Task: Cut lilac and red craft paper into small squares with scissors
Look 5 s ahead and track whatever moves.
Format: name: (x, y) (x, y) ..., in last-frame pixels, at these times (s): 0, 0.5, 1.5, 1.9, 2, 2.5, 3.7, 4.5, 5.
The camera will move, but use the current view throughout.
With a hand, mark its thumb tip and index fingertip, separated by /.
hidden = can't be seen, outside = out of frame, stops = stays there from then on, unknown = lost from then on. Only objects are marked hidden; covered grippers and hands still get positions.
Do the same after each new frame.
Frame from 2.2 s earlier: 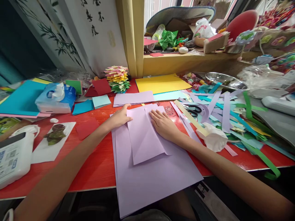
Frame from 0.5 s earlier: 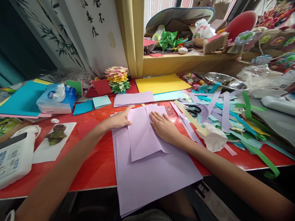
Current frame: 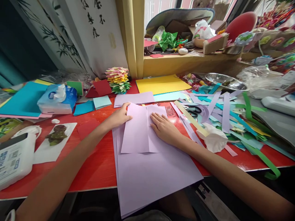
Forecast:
lilac paper piece: (136, 129) (138, 130) (138, 118) (138, 119) (140, 116) stops
left hand: (133, 118)/(131, 104) (133, 124)/(132, 107) (130, 113)/(140, 108) (125, 115)/(140, 108) (126, 113)/(140, 108) (135, 117)/(140, 115) (135, 122)/(139, 116) (137, 117)/(134, 119) (138, 121)/(131, 123)
right hand: (151, 124)/(150, 115) (152, 124)/(150, 115) (155, 119)/(155, 108) (168, 109)/(171, 96) (171, 107)/(173, 94) (153, 121)/(152, 112) stops

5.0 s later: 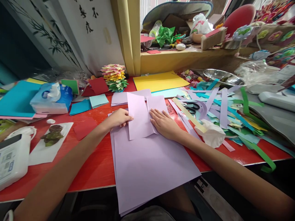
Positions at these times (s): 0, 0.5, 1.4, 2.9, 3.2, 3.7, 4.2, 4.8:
lilac paper piece: (139, 116) (138, 116) (137, 116) (135, 120) (137, 124) (139, 127) (145, 132) (145, 132)
left hand: (135, 119)/(129, 121) (135, 119)/(130, 122) (135, 126)/(127, 127) (130, 128)/(122, 130) (132, 131)/(122, 135) (137, 124)/(132, 124) (148, 130)/(144, 115) (149, 131)/(145, 115)

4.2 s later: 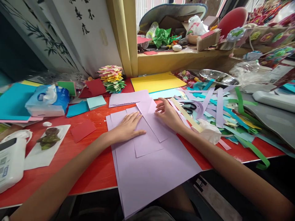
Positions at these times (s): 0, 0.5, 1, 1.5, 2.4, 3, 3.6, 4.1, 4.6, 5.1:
lilac paper piece: (143, 133) (143, 132) (139, 133) (144, 133) (130, 97) hidden hidden hidden hidden hidden
lilac paper piece: (154, 120) (155, 116) (160, 134) (150, 129) (132, 96) hidden hidden hidden hidden hidden
stack of large lilac sheets: (149, 165) (149, 165) (149, 165) (149, 165) (149, 153) (153, 130) (159, 136) (175, 121) (156, 63) (154, 75)
left hand: (146, 131)/(142, 115) (147, 132)/(143, 116) (125, 111)/(128, 109) (126, 111)/(129, 108) (116, 98)/(113, 97) (98, 87)/(107, 94) (120, 125)/(121, 118) (124, 126)/(127, 120) (137, 72)/(133, 67) unknown
right hand: (157, 112)/(158, 98) (157, 112)/(154, 101) (148, 117)/(142, 114) (131, 121)/(132, 123) (144, 208)/(136, 179) (218, 156)/(199, 150) (214, 133)/(210, 126) (214, 120)/(207, 122) (206, 72)/(202, 72) (180, 91)/(176, 91)

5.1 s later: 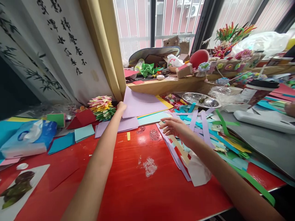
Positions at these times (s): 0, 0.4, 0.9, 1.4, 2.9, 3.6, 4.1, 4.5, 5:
stack of lilac paper rectangles: (121, 126) (121, 126) (116, 131) (109, 139) (115, 150) (117, 154) (119, 148) (121, 146) (120, 145)
right hand: (164, 121)/(161, 120) (156, 133)/(152, 136) (147, 150)/(145, 154) (163, 156)/(160, 141) (145, 137)/(149, 123) (147, 135)/(139, 135) (145, 140)/(143, 131) (145, 143)/(140, 133) (145, 140)/(142, 140)

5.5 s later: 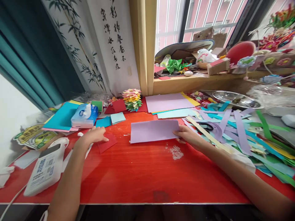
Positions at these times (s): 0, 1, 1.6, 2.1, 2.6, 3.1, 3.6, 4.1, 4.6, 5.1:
red paper square: (112, 139) (125, 133) (140, 136) (141, 129) stops
right hand: (172, 132)/(174, 133) (171, 137)/(172, 137) (172, 136)/(175, 134) (172, 132)/(173, 131) (175, 131)/(176, 131) (176, 130)/(179, 132) (174, 129)/(169, 127) (173, 130)/(168, 128) (174, 130)/(169, 124) (176, 130)/(170, 124)

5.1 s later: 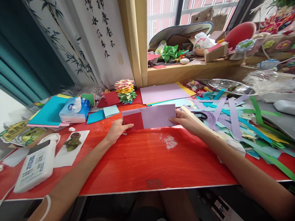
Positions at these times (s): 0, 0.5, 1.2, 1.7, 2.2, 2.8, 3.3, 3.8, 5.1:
stack of lilac paper rectangles: (149, 117) (150, 116) (149, 118) (150, 119) (150, 119) (150, 120) (151, 120) (152, 119) (161, 151)
red paper square: (134, 121) (135, 121) (133, 123) (133, 123) (134, 124) (134, 124) (135, 123) (136, 124) (143, 129)
left hand: (134, 124)/(132, 122) (135, 125)/(134, 121) (134, 125)/(132, 121) (134, 125)/(132, 122) (134, 126)/(133, 124) (135, 127)/(134, 125) (135, 128)/(135, 125) (136, 129)/(135, 129) (138, 131)/(139, 125)
right hand: (169, 120)/(164, 114) (171, 119)/(165, 113) (168, 122)/(163, 113) (167, 123)/(162, 117) (167, 123)/(162, 115) (167, 124)/(162, 116) (169, 123)/(164, 118) (170, 122)/(165, 116) (152, 135)/(151, 137)

